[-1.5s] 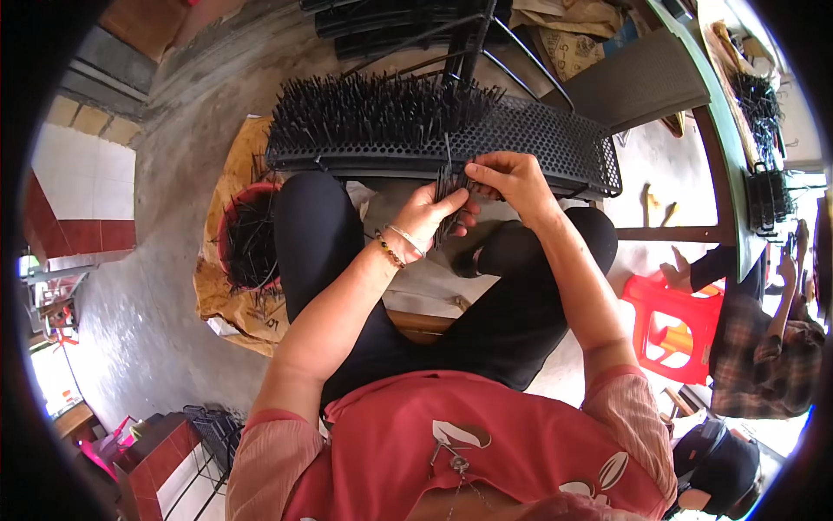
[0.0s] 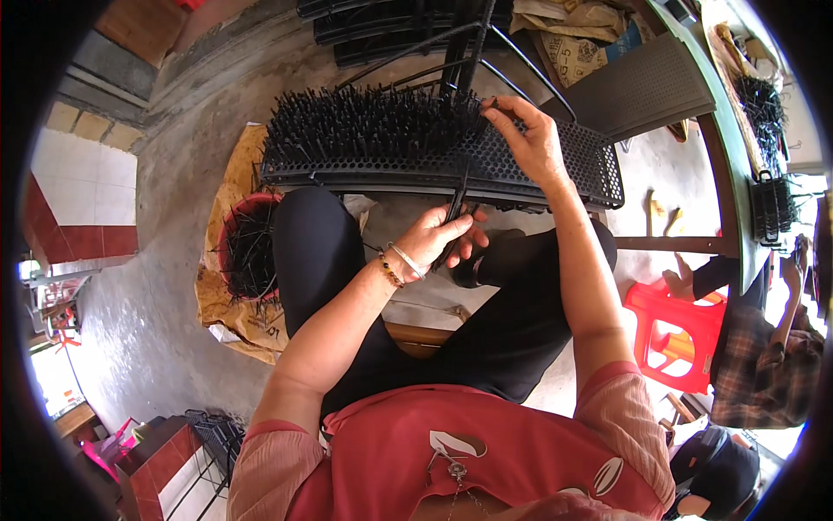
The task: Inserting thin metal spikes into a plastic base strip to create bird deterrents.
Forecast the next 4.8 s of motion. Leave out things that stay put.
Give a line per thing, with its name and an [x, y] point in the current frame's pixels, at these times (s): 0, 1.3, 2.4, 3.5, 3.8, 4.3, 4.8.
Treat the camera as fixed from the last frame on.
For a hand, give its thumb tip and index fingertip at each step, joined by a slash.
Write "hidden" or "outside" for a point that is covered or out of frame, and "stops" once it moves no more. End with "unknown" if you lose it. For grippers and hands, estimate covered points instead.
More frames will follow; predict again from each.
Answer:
right hand: [492, 114]/[491, 105] [485, 123]/[476, 103] [486, 122]/[484, 108] [503, 107]/[501, 98] [498, 107]/[499, 98] [476, 120]/[480, 109] [475, 123]/[482, 115]

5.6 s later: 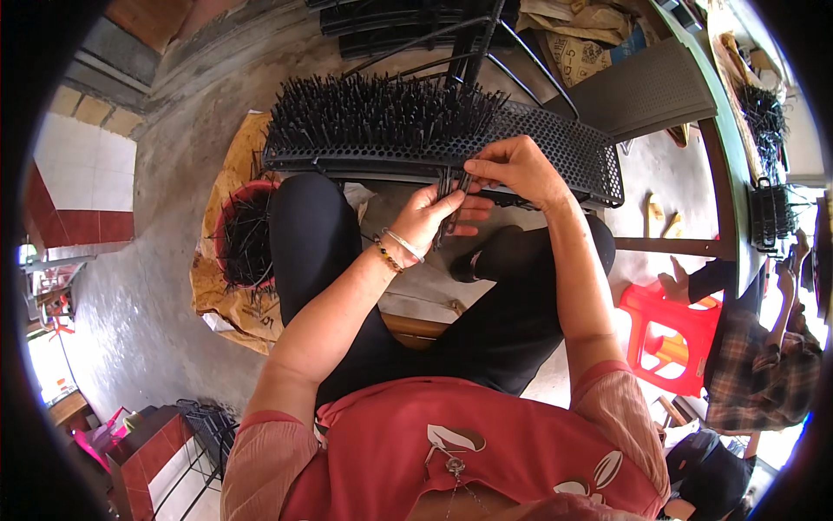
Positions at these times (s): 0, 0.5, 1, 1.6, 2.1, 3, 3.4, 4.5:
left hand: [462, 190]/[479, 187] [450, 183]/[468, 183] [455, 192]/[475, 192] [454, 191]/[474, 193] [454, 192]/[475, 192] [456, 194]/[476, 194] [452, 183]/[477, 183] [456, 208]/[473, 209]
right hand: [472, 166]/[471, 170] [514, 102]/[508, 105] [505, 101]/[501, 102] [482, 112]/[485, 104] [485, 109]/[490, 102] [470, 123]/[469, 111] [469, 150]/[466, 148] [476, 110]/[481, 93]

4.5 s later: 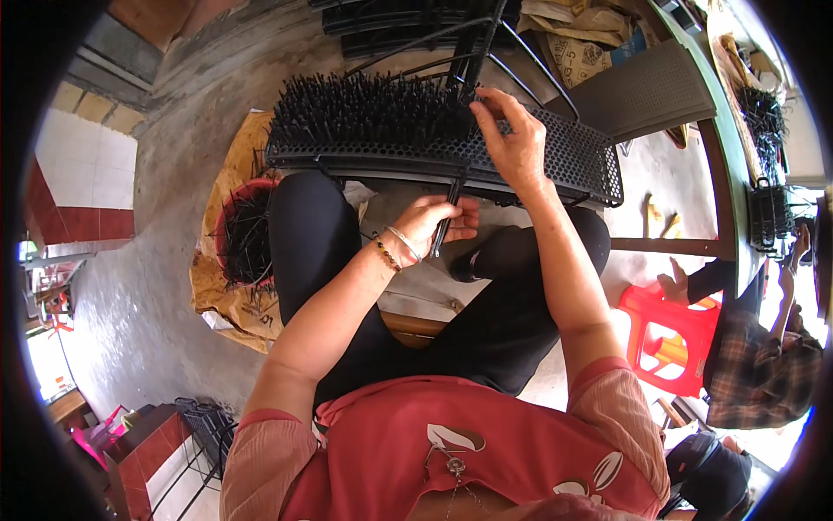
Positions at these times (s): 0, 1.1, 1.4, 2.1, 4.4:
left hand: [457, 206]/[474, 207] [462, 192]/[481, 190] [458, 186]/[481, 184] [463, 201]/[481, 207] [464, 200]/[481, 205]
right hand: [478, 109]/[483, 92] [479, 121]/[483, 114] [462, 157]/[459, 160] [478, 103]/[472, 96] [453, 122]/[454, 113]

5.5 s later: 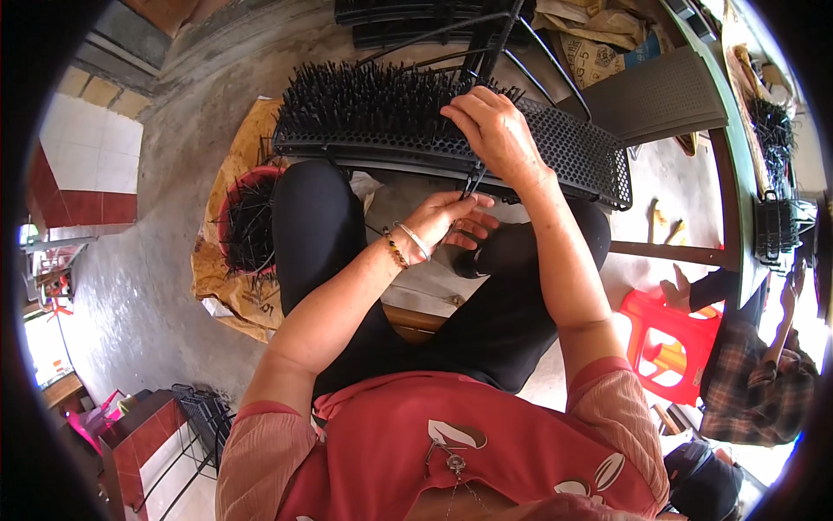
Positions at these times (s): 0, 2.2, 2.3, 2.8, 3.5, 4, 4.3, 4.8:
left hand: [475, 196]/[492, 205] [463, 175]/[493, 181] [467, 183]/[489, 191] [465, 196]/[484, 202] [461, 199]/[480, 200] [461, 196]/[480, 197] [456, 185]/[483, 182] [474, 202]/[488, 202]
right hand: [452, 114]/[457, 106] [481, 141]/[477, 141] [513, 107]/[504, 108] [499, 102]/[499, 96] [481, 112]/[484, 103] [473, 120]/[473, 106] [463, 156]/[462, 150] [475, 99]/[474, 93]

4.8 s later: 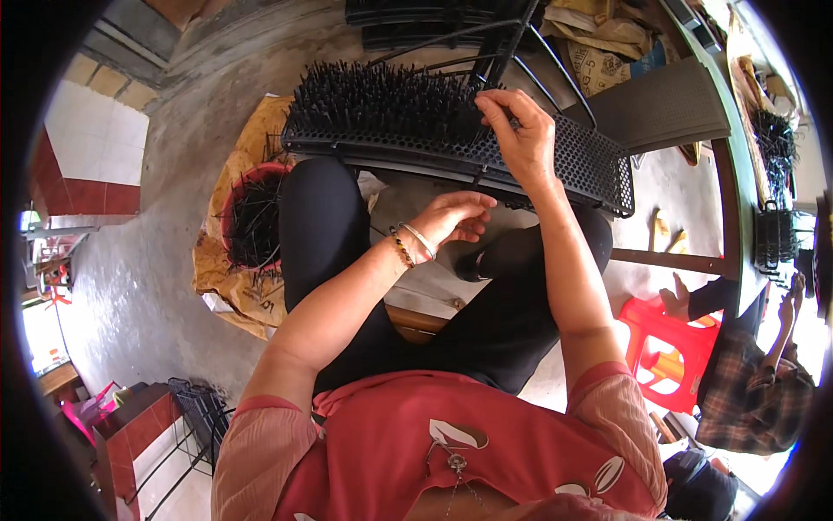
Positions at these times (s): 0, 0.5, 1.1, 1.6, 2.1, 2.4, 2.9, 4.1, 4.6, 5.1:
left hand: [480, 205]/[493, 205] [478, 207]/[490, 204] [424, 167]/[438, 156] [259, 238]/[245, 227] [286, 218]/[265, 187] [300, 208]/[281, 183] [301, 198]/[282, 185] [283, 194]/[281, 192] [256, 209]/[247, 206] [286, 218]/[272, 202]
right hand: [485, 104]/[484, 98] [458, 125]/[457, 114] [505, 105]/[505, 94] [508, 99]/[507, 89] [500, 97]/[497, 86] [506, 99]/[504, 88] [496, 103]/[493, 95] [495, 105]/[490, 97] [499, 108]/[495, 98] [509, 100]/[506, 88]

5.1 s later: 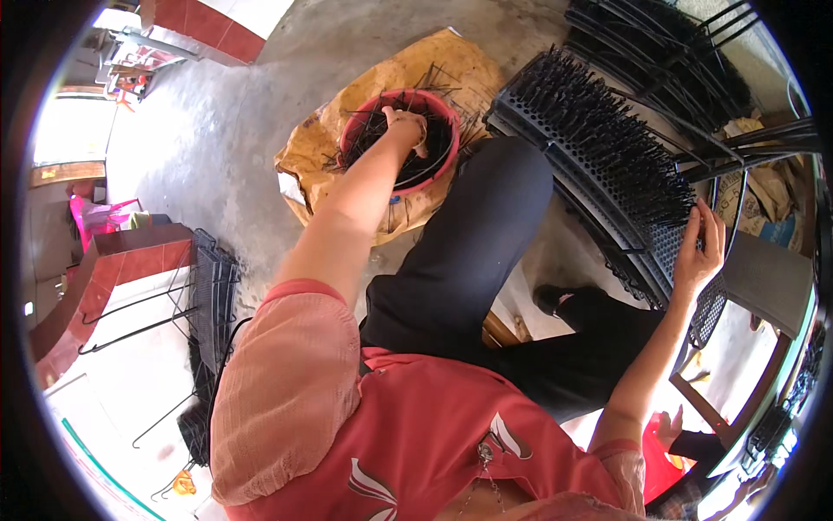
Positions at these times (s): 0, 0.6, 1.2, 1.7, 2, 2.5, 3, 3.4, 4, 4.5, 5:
left hand: [422, 155]/[414, 130] [418, 126]/[410, 123] [418, 133]/[414, 135] [406, 147]/[403, 136] [383, 142]/[378, 129] [391, 134]/[372, 114] [386, 160]/[357, 113] [389, 153]/[347, 113] [392, 156]/[358, 122] [388, 159]/[362, 130] [373, 153]/[358, 136]

